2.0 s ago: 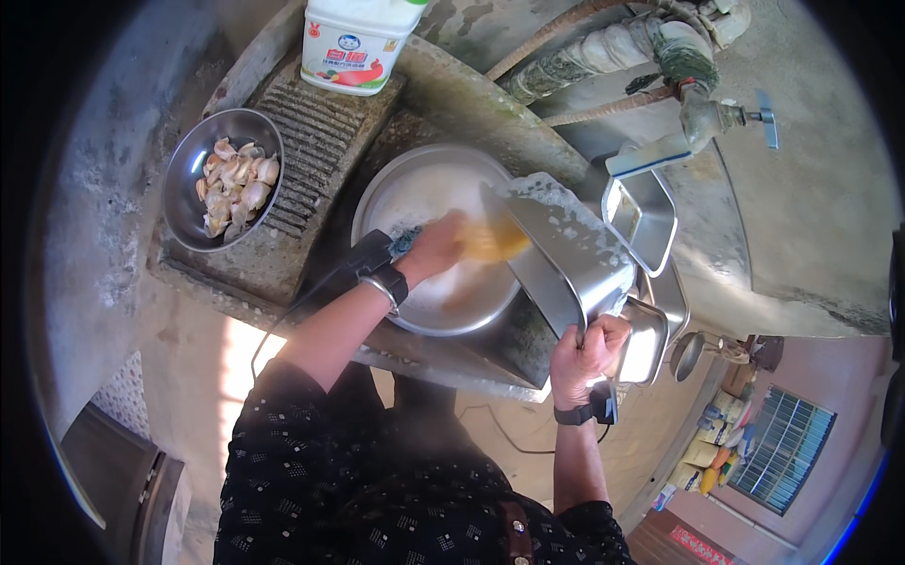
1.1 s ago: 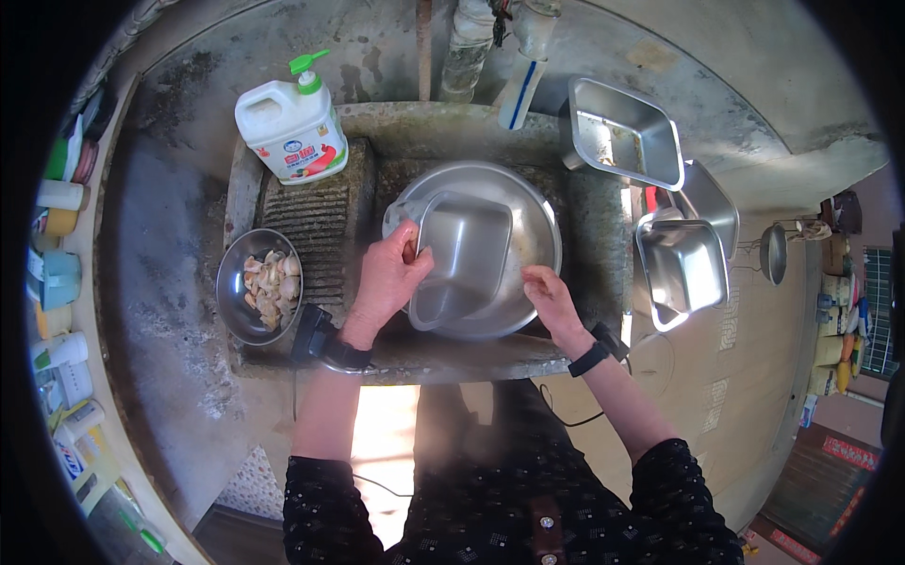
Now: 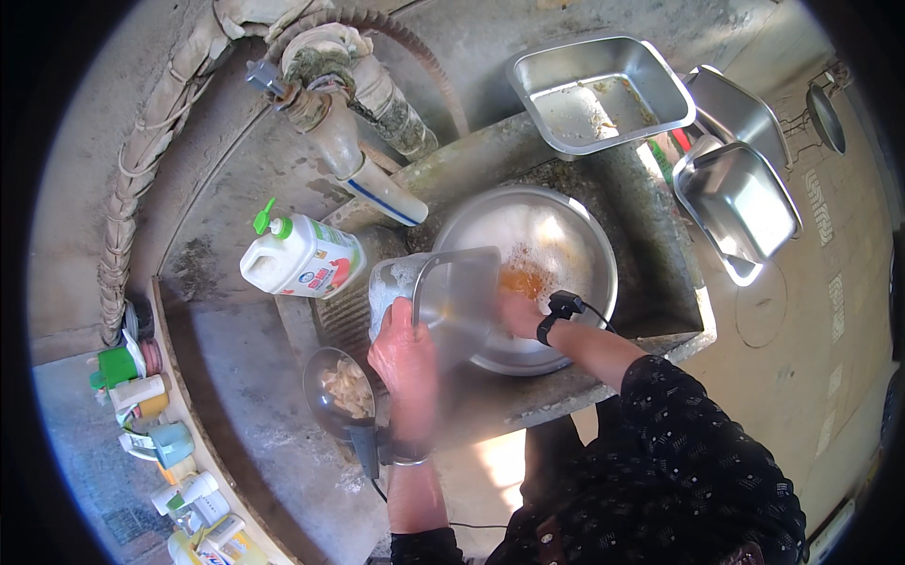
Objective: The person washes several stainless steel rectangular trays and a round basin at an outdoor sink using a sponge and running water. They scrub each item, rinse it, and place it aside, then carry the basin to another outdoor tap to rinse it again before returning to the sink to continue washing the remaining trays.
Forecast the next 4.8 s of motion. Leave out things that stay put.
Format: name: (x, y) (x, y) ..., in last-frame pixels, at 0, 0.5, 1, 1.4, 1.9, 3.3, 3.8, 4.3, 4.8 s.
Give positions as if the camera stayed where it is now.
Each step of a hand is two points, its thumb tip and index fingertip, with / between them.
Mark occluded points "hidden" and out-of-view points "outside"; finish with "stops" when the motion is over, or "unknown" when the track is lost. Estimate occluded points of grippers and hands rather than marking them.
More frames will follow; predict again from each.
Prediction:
stainless steel rectangular tray: (438, 299) (484, 289) (491, 281) (467, 270) (528, 272) (575, 258) (580, 260) (561, 279) (571, 271)
blue scrubbing cloth: hidden hidden hidden (585, 301) (585, 301) (519, 283) (517, 290) (527, 221) (503, 287)
left hand: (414, 325)/(407, 314) (464, 297)/(459, 282) (471, 291)/(467, 276) (463, 299)/(461, 300) (531, 313)/(520, 289) (511, 293)/(506, 274) (515, 304)/(505, 284) (540, 237)/(528, 207) (510, 290)/(502, 272)
right hand: (499, 316)/(495, 308) (516, 292)/(505, 275) (507, 339)/(502, 327) (506, 332)/(494, 305) (524, 293)/(508, 280) (631, 220)/(614, 216) (621, 223)/(602, 221) (599, 260)/(580, 244) (621, 250)/(605, 241)

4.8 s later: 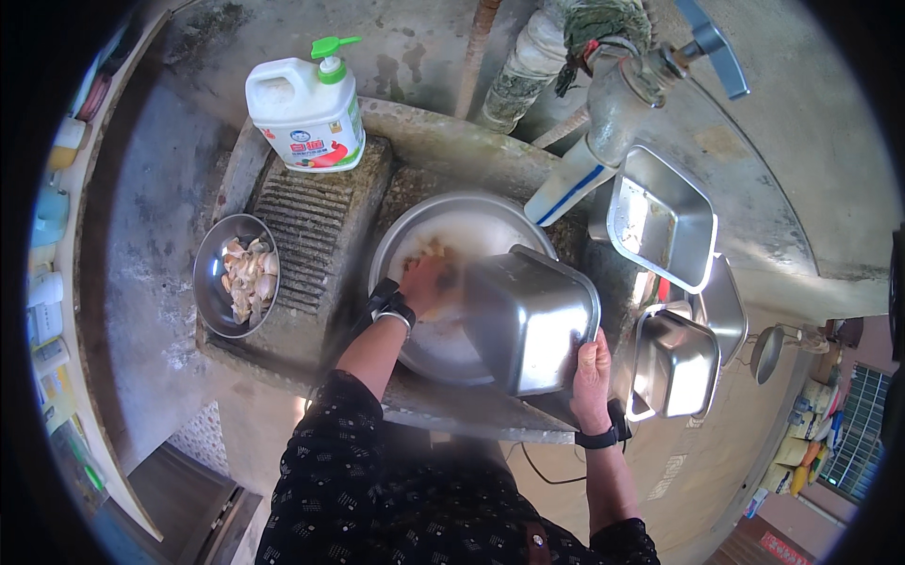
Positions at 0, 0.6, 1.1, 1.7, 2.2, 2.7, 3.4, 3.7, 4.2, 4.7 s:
stainless steel rectangular tray: (530, 321) (518, 337) (498, 302) (541, 311) (531, 309) (523, 336) (571, 321) (625, 368) (649, 334) (616, 266)
stainless steel rectangular tray: (659, 218) (659, 218) (659, 218) (659, 218) (659, 218) (659, 218) (659, 218) (658, 221) (561, 212) (451, 306)
blue scrubbing cloth: (444, 280) (549, 281) (508, 330) (441, 274) (560, 316) (494, 249) (454, 303) (513, 325) (513, 325) hidden
left hand: (442, 285)/(447, 265) (533, 297)/(546, 276) (510, 372)/(529, 366) (430, 287)/(446, 274) (521, 334)/(547, 309) (494, 249)/(486, 240) (441, 285)/(437, 267) (595, 199)/(567, 176) (460, 230)/(465, 202) (352, 320)/(354, 289)
right hand: (584, 337)/(573, 319) (560, 301)/(543, 288) (585, 299)/(558, 290) (622, 335)/(601, 318) (564, 317)/(561, 295) (591, 353)/(586, 331) (585, 368)/(595, 335) (589, 454)/(606, 444) (614, 428)/(614, 426) (606, 335)/(603, 330)

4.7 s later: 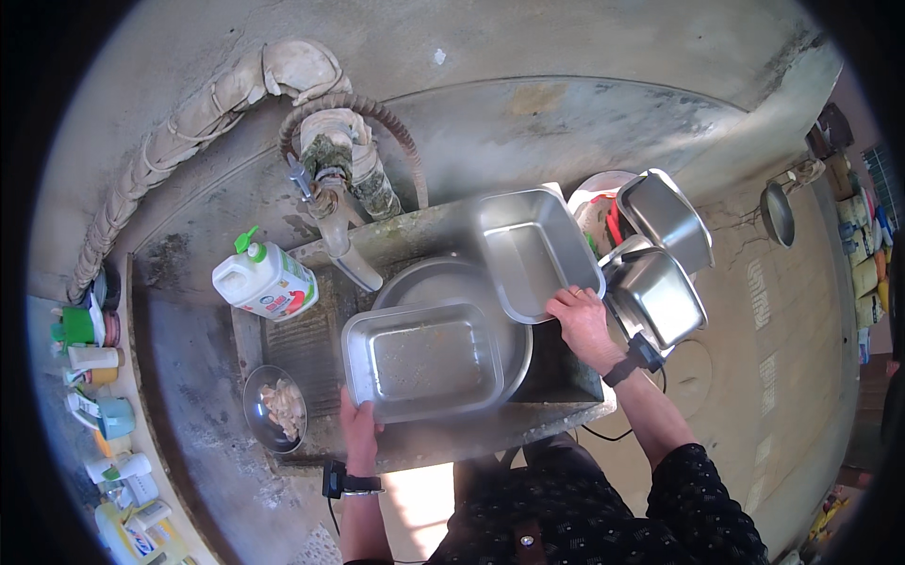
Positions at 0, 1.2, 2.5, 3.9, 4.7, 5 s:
stainless steel rectangular tray: (537, 254) (581, 203) stops
stainless steel rectangular tray: (423, 360) (484, 323) (469, 322) stops
blue scrubbing cloth: hidden hidden (496, 294) (478, 284) (480, 291) (507, 321)
left hand: (368, 404)/(360, 382) (429, 354)/(416, 336) (522, 313)/(514, 293) (496, 285)/(495, 276) (490, 297)/(485, 290) (524, 338)/(524, 321)
right hand: (562, 313)/(554, 311) (537, 334)/(539, 335) (473, 323)/(481, 322) (471, 320)/(475, 312) (471, 323)/(479, 327) (470, 323)/(478, 325)

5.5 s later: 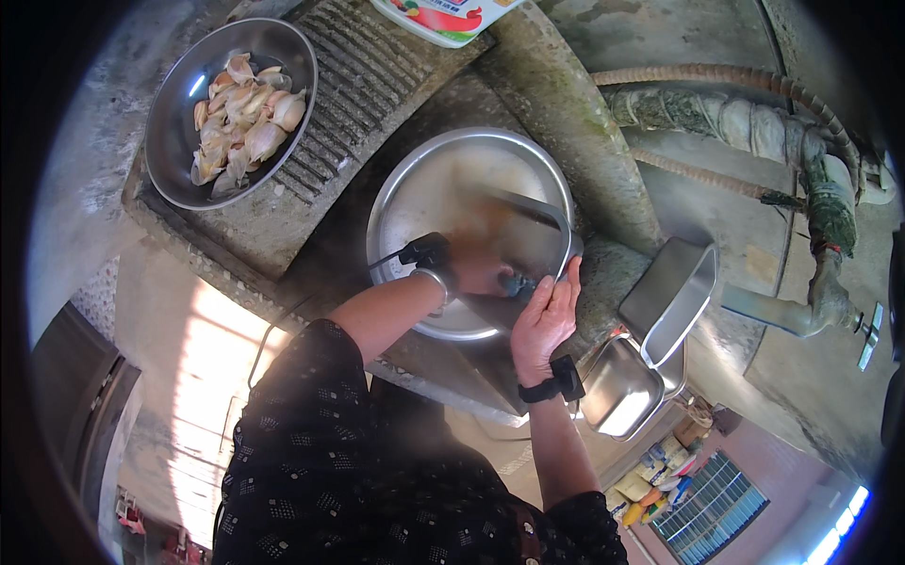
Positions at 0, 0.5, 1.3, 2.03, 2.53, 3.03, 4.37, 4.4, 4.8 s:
stainless steel rectangular tray: (518, 251) (505, 242) (517, 247) (521, 247) (520, 247) (513, 249) (554, 291) (549, 290) (523, 284)
blue scrubbing cloth: (515, 282) (515, 276) (553, 238) (551, 254) (547, 237) hidden (461, 238) (464, 234) (543, 248)
left hand: (502, 288)/(497, 280) (503, 277)/(501, 270) (558, 256)/(563, 238) (557, 274)/(558, 263) (540, 233)/(536, 222) (483, 267)/(486, 256) (456, 236)/(466, 222) (461, 234)/(473, 217) (539, 257)/(537, 235)
right hand: (550, 279)/(546, 289) (550, 278)/(546, 291) (551, 280)/(548, 287) (556, 280)/(555, 282) (548, 277)/(549, 283) (543, 276)/(542, 283) (589, 348)/(596, 336) (587, 345)/(596, 330) (571, 328)/(573, 323)

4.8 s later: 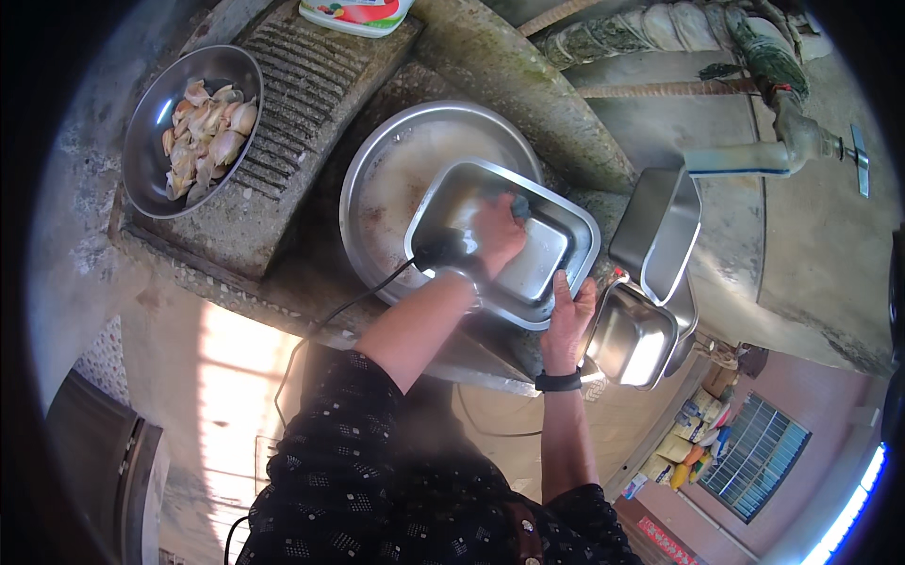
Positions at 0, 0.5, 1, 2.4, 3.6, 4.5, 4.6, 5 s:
stainless steel rectangular tray: (503, 243) (501, 239) (517, 240) (538, 223) (535, 224) (533, 257) (538, 262) (527, 271)
blue scrubbing cloth: (519, 209) (552, 257) (515, 266) hidden (502, 245) hidden hidden hidden
left hand: (517, 219)/(510, 199) (552, 283)/(560, 272) (488, 299)/(509, 291) (458, 243)/(457, 239) (486, 276)/(486, 252) (468, 219)/(479, 230) (468, 233)/(465, 245) (402, 214)/(414, 201)
right hand: (563, 276)/(563, 271) (565, 273)/(563, 272) (575, 270)/(579, 277) (586, 276)/(589, 296) (584, 261)/(591, 268) (563, 328)/(554, 305) (571, 323)/(553, 302) (571, 321)/(554, 297)

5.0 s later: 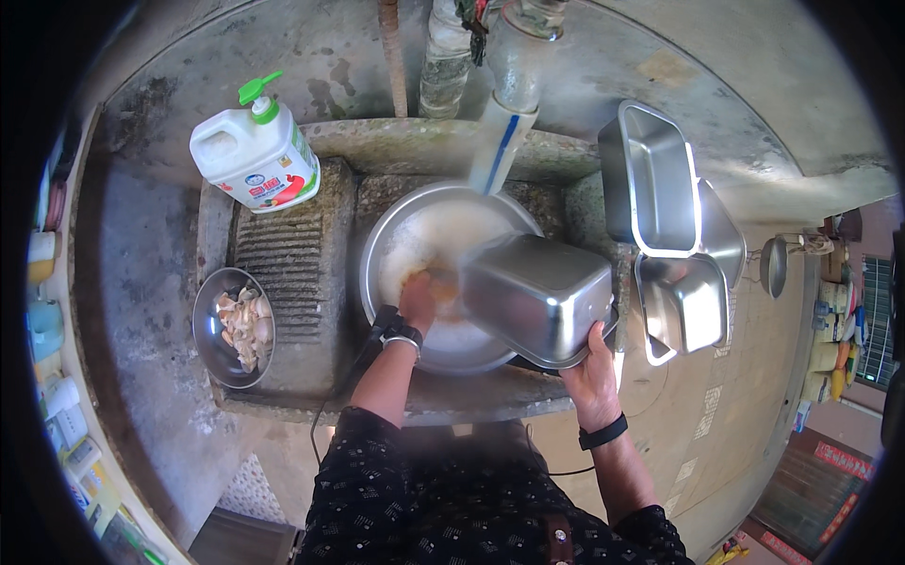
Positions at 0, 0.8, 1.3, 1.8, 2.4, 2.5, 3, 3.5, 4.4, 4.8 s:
stainless steel rectangular tray: (539, 298) (536, 305) (538, 300) (548, 290) (511, 306) (509, 300) (542, 281) (566, 265) (708, 174) (697, 154)
blue scrubbing cloth: hidden (443, 283) (499, 265) (445, 275) (539, 260) (525, 241) hidden hidden (433, 262) (437, 272)
left hand: (434, 295)/(437, 280) (434, 289)/(430, 270) (492, 282)/(487, 256) (445, 291)/(441, 275) (523, 264)/(529, 244) (514, 241)/(518, 230) (444, 268)/(463, 265) (415, 281)/(435, 274) (423, 266)/(403, 248) (440, 283)/(435, 272)
right hand: (600, 321)/(577, 307) (602, 314)/(589, 302) (598, 305)/(582, 294) (604, 292)/(573, 283) (545, 304)/(532, 294) (550, 315)/(538, 304) (607, 284)/(596, 287) (546, 376)/(552, 370) (729, 171)/(729, 161) (721, 170)/(726, 157)

